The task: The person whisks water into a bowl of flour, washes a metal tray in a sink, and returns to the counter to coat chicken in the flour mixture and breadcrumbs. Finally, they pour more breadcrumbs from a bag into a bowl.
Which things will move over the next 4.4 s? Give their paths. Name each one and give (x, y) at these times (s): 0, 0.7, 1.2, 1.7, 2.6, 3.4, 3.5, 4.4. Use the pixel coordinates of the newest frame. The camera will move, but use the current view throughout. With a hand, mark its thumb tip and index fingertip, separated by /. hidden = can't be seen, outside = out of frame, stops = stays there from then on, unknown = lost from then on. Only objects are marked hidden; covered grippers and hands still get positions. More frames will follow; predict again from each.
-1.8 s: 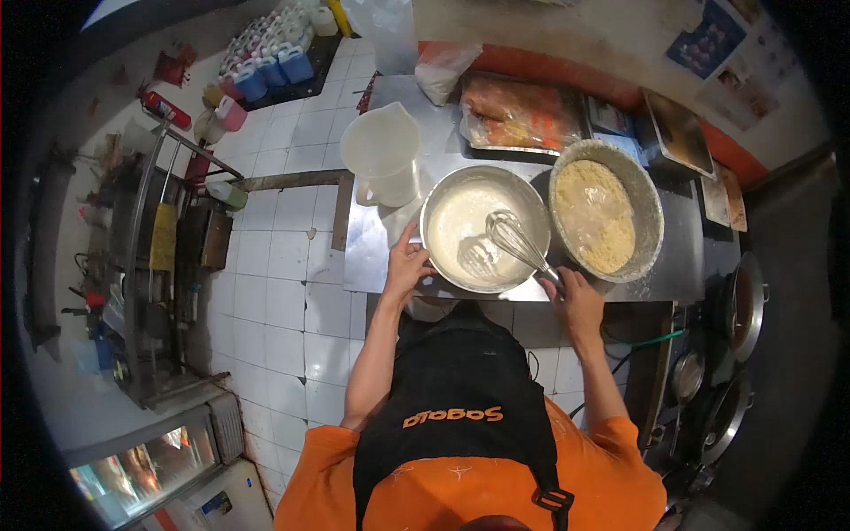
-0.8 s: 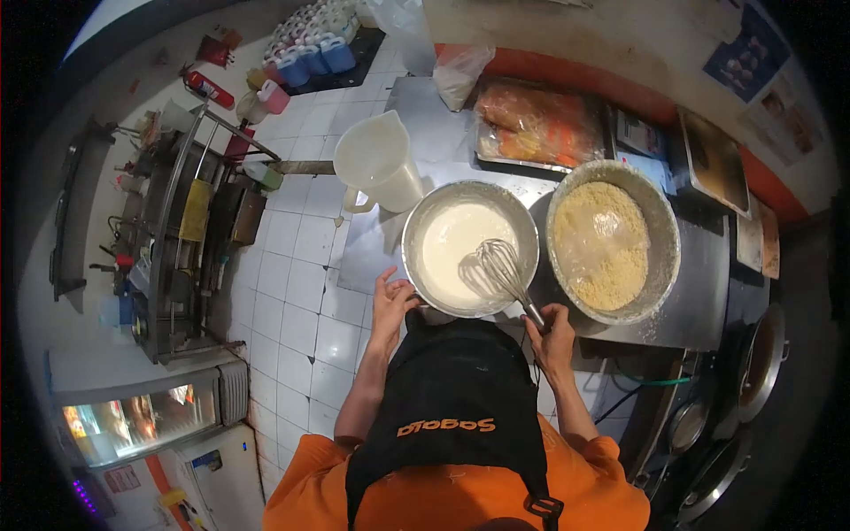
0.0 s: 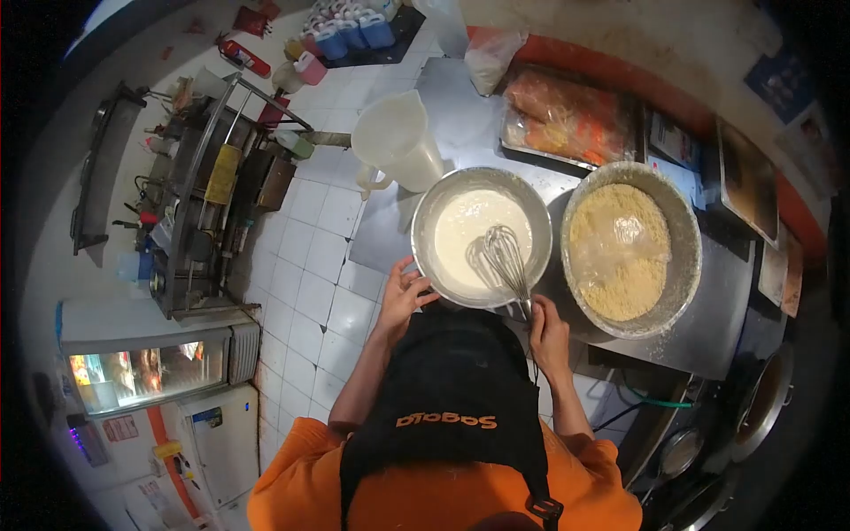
metal wire whisk: (510, 265) (460, 196) (373, 155) (381, 169) hidden hidden hidden hidden
left hand: (426, 276)/(414, 258) (397, 286)/(398, 262) (334, 308)/(341, 297) (362, 341)/(378, 335) (459, 392)/(459, 368) (430, 437)/(433, 426) (427, 445)/(425, 435) (337, 472)/(341, 471)
right hand: (537, 310)/(535, 308) (453, 271)/(470, 243) (355, 168)/(360, 137) (406, 368)/(419, 359) (610, 414)/(601, 396) (622, 371)/(616, 367) (605, 371)/(599, 368) (347, 481)/(347, 469)

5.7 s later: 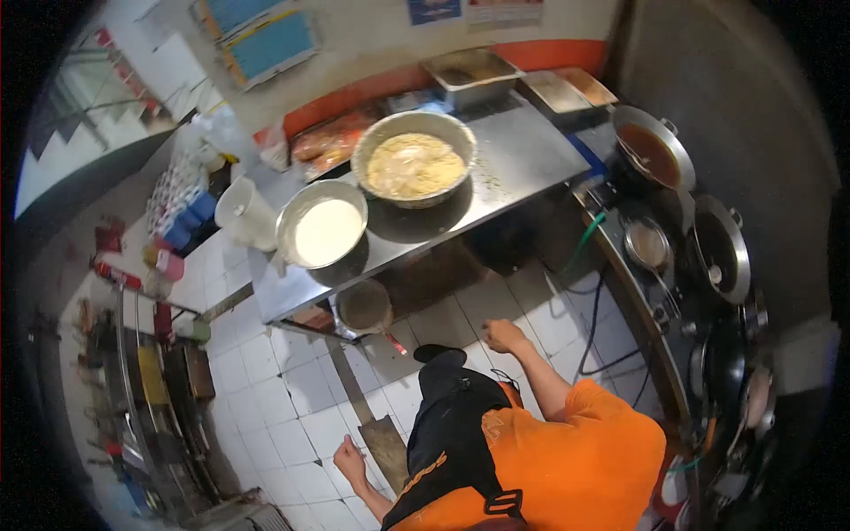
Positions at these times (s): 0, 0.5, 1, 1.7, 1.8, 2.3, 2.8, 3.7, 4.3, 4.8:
clear plastic pitcher: hidden hidden hidden (138, 460) (138, 460) (138, 460) (138, 460) (129, 448) stops
rectangular metal tray: hidden hidden hidden hidden hidden (148, 471) (148, 471) (148, 471) (154, 464) (166, 460)
left hand: (349, 438)/(356, 448) (382, 434)/(379, 431) (316, 488)/(328, 490) (325, 515)/(331, 515) (312, 511)/(317, 510) (227, 496)/(232, 497) (209, 475)/(213, 474) (138, 482)/(142, 483) (167, 471)/(174, 471) (188, 470)/(194, 477)
right hand: (484, 337)/(484, 327) (532, 418)/(532, 420) (441, 320)/(446, 321) (222, 394)/(225, 391) (205, 412)/(208, 410) (161, 405)/(162, 404) (111, 401)/(113, 400) (115, 434)/(115, 433) stops

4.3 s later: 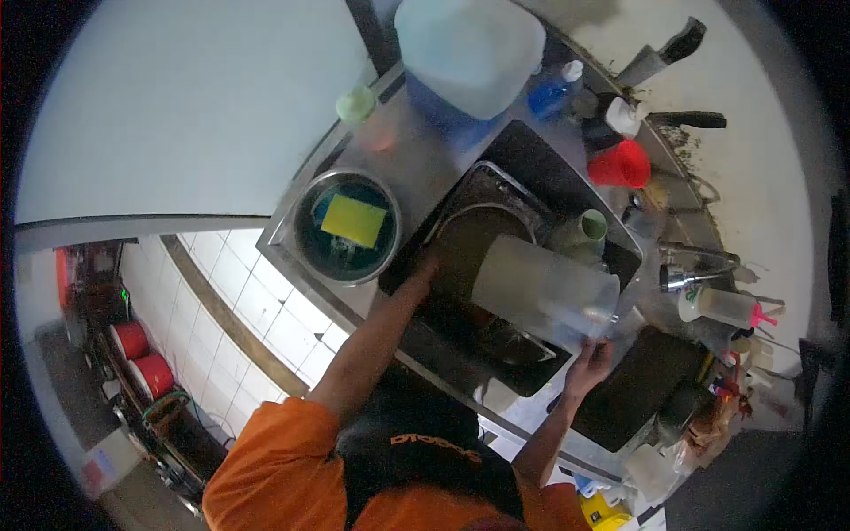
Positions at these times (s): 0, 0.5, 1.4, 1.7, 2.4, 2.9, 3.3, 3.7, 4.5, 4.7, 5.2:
clear plastic pitcher: (547, 292) (536, 287) (522, 274) (518, 270) (508, 262) stops
rectangular metal tray: (498, 199) (498, 202) (533, 233) (581, 304) (567, 370) (570, 378) (569, 373) (567, 370) (579, 360) (582, 357) (581, 351)
yellow sponge: (353, 220) (353, 220) (353, 220) (353, 220) (353, 220) (344, 216) (427, 268) (613, 350) (623, 325) (622, 328) (583, 332)
left hand: (437, 248)/(434, 246) (425, 249)/(411, 242) (461, 322)/(469, 312) (395, 392)/(404, 391) (512, 371)/(515, 335) (509, 374)/(516, 344) (505, 363)/(513, 337) (522, 348)/(528, 328) (529, 342)/(531, 325) (534, 340)/(538, 323) (541, 324)/(549, 297)
right hand: (591, 337)/(589, 343) (586, 323)/(585, 326) (534, 299)/(537, 296) (565, 339)/(572, 318) (564, 411)/(554, 412) (353, 264)/(323, 238) (414, 321)/(430, 285) (580, 349)/(592, 342) (619, 332)/(642, 334) (617, 345)/(636, 338) (569, 347)/(595, 335)

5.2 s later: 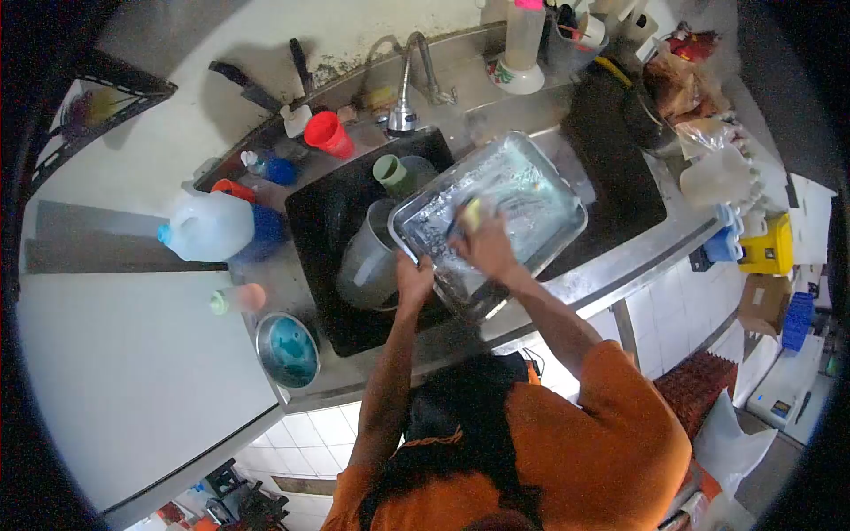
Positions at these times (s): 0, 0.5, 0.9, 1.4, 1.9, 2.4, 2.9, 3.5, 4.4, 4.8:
rectangular metal tray: (489, 224) (485, 232) (494, 233) (498, 241) (493, 239) (496, 242) (492, 238) (501, 247) (499, 219) (494, 224)
yellow sponge: (470, 215) (474, 274) (476, 204) (528, 191) (482, 188) (445, 202) (487, 169) (542, 224) (474, 258) (515, 246)
left hand: (424, 257)/(406, 239) (416, 265)/(410, 258) (439, 278)/(426, 264) (438, 286)/(408, 273) (439, 285)/(403, 276) (435, 291)/(408, 283) (434, 294)/(412, 288) (437, 296)/(407, 284) (429, 249)/(422, 234) (428, 258)/(409, 240)
right hand: (461, 239)/(461, 208) (476, 287)/(458, 261) (479, 214)/(474, 187) (499, 189)/(505, 171) (469, 199)/(457, 174) (446, 219)/(439, 203) (487, 183)/(481, 160) (537, 234)/(537, 216) (477, 271)/(471, 246) (515, 249)/(523, 225)

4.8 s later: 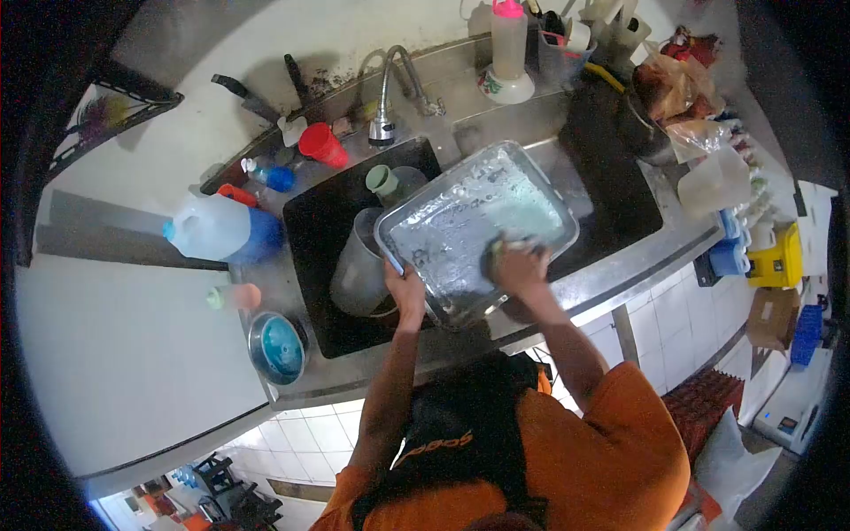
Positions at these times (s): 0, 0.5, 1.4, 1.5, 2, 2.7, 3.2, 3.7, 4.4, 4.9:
rectangular metal tray: (475, 232) (474, 233) (472, 241) (472, 241) (472, 248) (476, 254) (493, 257) (501, 269) (517, 292) (516, 291)
yellow sponge: (498, 255) (523, 247) (551, 205) (549, 204) (336, 269) (277, 343) stops
left hand: (409, 265)/(391, 246) (408, 260)/(399, 247) (413, 279)/(403, 261) (415, 282)/(405, 266) (426, 288)/(412, 271) (420, 290)/(409, 289) (430, 271)/(415, 270) (434, 284)/(431, 272) (442, 285)/(433, 283) (454, 309)/(441, 303)
right hand: (497, 258)/(506, 234) (523, 262)/(531, 239) (556, 216)/(558, 190) (553, 218)/(559, 190) (331, 285)/(299, 247) (368, 170)/(370, 164) (426, 197)/(411, 175) (429, 244)/(399, 221) (433, 264)/(415, 244) (428, 277)/(420, 268)

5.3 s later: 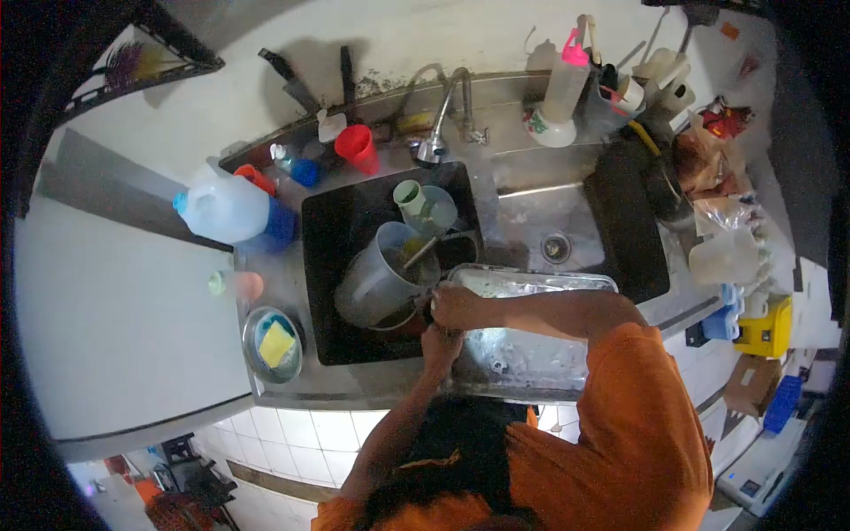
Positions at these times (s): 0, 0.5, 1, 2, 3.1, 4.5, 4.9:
rectangular metal tray: (529, 337) (524, 332) (527, 331) (475, 253) (487, 257) (496, 233) (478, 221)
left hand: (464, 331)/(447, 321) (462, 326)/(448, 327) (461, 325)/(447, 330) (407, 251)/(399, 249) (415, 261)/(409, 237) (417, 234)/(417, 226) (403, 223)/(393, 201)
right hand: (447, 319)/(445, 311) (446, 317)/(445, 310) (452, 314)/(442, 307) (470, 146)/(484, 146) (414, 218)/(425, 185) (409, 230)/(419, 206) (445, 286)/(446, 250)

